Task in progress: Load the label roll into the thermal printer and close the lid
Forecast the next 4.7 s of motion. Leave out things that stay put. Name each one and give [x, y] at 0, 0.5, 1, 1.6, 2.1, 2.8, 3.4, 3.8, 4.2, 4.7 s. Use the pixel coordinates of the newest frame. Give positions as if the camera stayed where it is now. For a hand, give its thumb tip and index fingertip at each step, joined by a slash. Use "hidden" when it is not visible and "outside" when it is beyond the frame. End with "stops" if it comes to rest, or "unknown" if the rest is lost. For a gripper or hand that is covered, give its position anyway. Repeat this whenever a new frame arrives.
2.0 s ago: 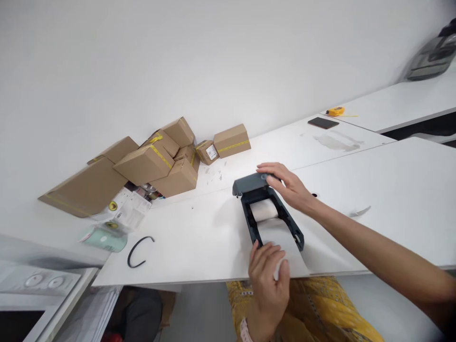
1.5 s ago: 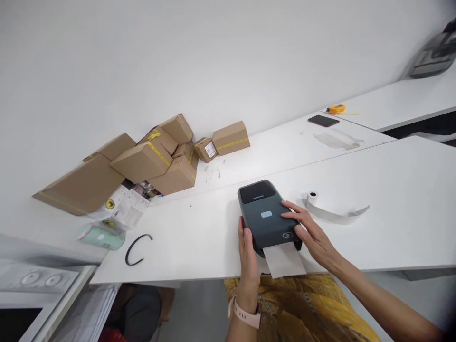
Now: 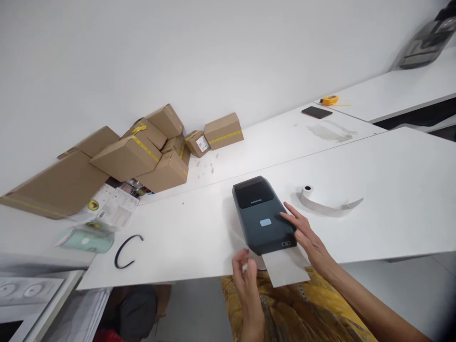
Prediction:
dark teal thermal printer with hinged lid: [263, 215] [263, 217] [264, 217] [260, 215] [263, 215] [261, 205] [255, 196] stops
large wide white label roll: [256, 206] [256, 206] [256, 206] [256, 206] [256, 206] [256, 206] [256, 206] [256, 206] [255, 207] [281, 179]
left hand: [253, 256]/[251, 250] [290, 269]/[298, 287] [290, 279]/[299, 304] [238, 239]/[236, 226] [247, 241]/[239, 223] [228, 220]/[220, 203] [242, 202]/[235, 195] [240, 203]/[232, 193] stops
right hand: [293, 231]/[279, 215] [296, 234]/[278, 220] [288, 235]/[277, 223] [270, 236]/[261, 226] [290, 232]/[282, 208] [281, 203]/[273, 181] [243, 128]/[242, 138] [259, 186]/[251, 178] [260, 213]/[241, 198] [289, 190]/[266, 173]

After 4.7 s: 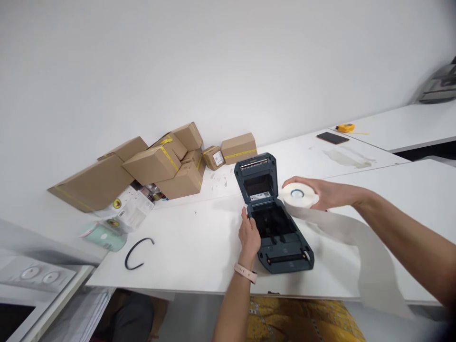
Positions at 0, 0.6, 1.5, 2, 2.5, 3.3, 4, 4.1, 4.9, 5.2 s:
large wide white label roll: [299, 198] [289, 194] stops
small narrow white label roll: [325, 214] [325, 214] hidden hidden [269, 229] [272, 224] stops
left hand: [252, 217]/[245, 208] [253, 215]/[249, 208] [267, 215]/[247, 204] [254, 216]/[246, 202] [255, 218]/[247, 205] [260, 220]/[249, 206] [263, 216]/[250, 206] [263, 216]/[251, 206] [279, 279]/[290, 270] [277, 278]/[290, 272]
right hand: [306, 209]/[283, 191] [291, 202]/[284, 188] unknown

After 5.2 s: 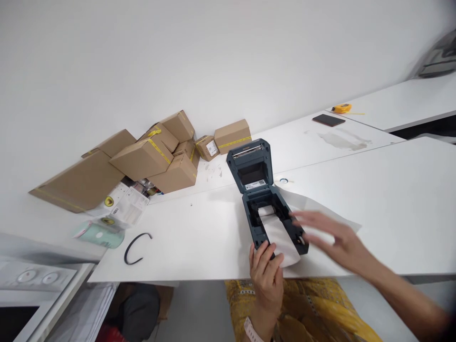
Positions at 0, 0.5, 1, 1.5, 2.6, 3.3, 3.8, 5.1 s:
dark teal thermal printer with hinged lid: [264, 201] [266, 208] [271, 217] stops
left hand: [273, 264]/[284, 257] [272, 262]/[283, 258] [274, 263]/[283, 261] [272, 270]/[283, 269] [262, 234]/[249, 222] [299, 251]/[309, 263] [297, 253]/[311, 266] [264, 251]/[248, 234]
right hand: [302, 233]/[290, 222] [261, 146]/[252, 150] [298, 238]/[286, 223] [299, 244]/[288, 235] [295, 232]/[293, 216] [313, 232]/[294, 219] [308, 233]/[295, 220] [287, 240]/[280, 221]

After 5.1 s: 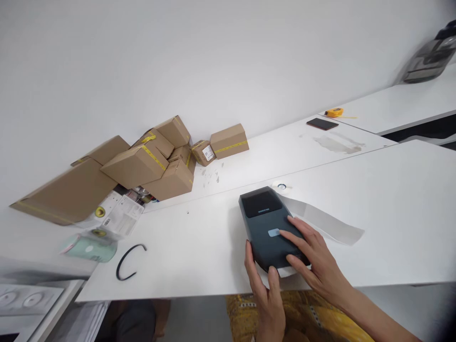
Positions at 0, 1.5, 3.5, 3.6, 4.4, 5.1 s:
dark teal thermal printer with hinged lid: [272, 228] [265, 212] stops
small narrow white label roll: hidden [268, 224] [337, 181] [337, 182] [314, 198] [314, 198]
left hand: [265, 264]/[248, 245] [254, 213]/[241, 198] [247, 213]/[236, 199] stops
right hand: [289, 253]/[280, 232] [260, 145]/[252, 153] [334, 187]/[331, 177] [332, 189]/[331, 180] [318, 191]/[310, 182] [295, 195]/[283, 181]

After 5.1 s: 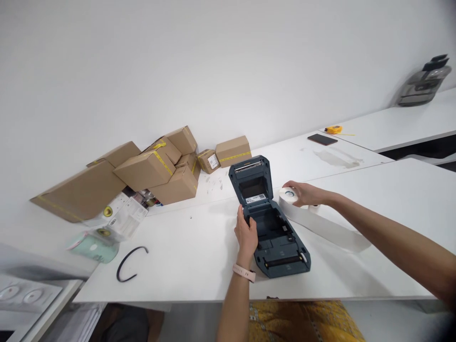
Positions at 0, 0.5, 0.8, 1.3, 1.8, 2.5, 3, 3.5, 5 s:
dark teal thermal printer with hinged lid: [268, 218] [268, 216] [262, 216] [262, 216] [262, 217] [265, 218] [265, 217] [266, 217] [275, 225]
large wide white label roll: [289, 198] [267, 217] [265, 224] [266, 227] [267, 228] [264, 227] [265, 225] [265, 226] hidden
left hand: [249, 219]/[242, 206] [250, 218]/[240, 206] [249, 218]/[240, 206] [248, 218]/[240, 206] [249, 218]/[240, 206] [250, 219]/[241, 206] [250, 220]/[248, 209] [251, 218]/[251, 212] [285, 292]/[297, 274]
right hand: [295, 204]/[284, 190] [274, 228]/[250, 201] [271, 235]/[242, 205] [270, 241]/[244, 205] [273, 242]/[258, 226] [267, 239]/[250, 222] [265, 238]/[248, 219] [265, 239]/[248, 219] [297, 227]/[280, 214]

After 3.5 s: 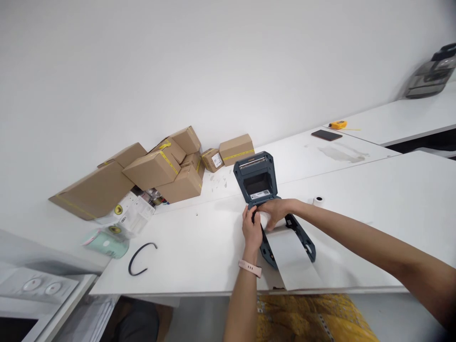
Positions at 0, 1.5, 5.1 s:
dark teal thermal printer with hinged lid: [271, 212] [279, 217] [276, 227]
left hand: [256, 213]/[257, 207] [292, 281]/[303, 264] [262, 272]/[261, 260]
right hand: [271, 233]/[254, 214] [302, 218]/[285, 206] [297, 249]/[283, 234]

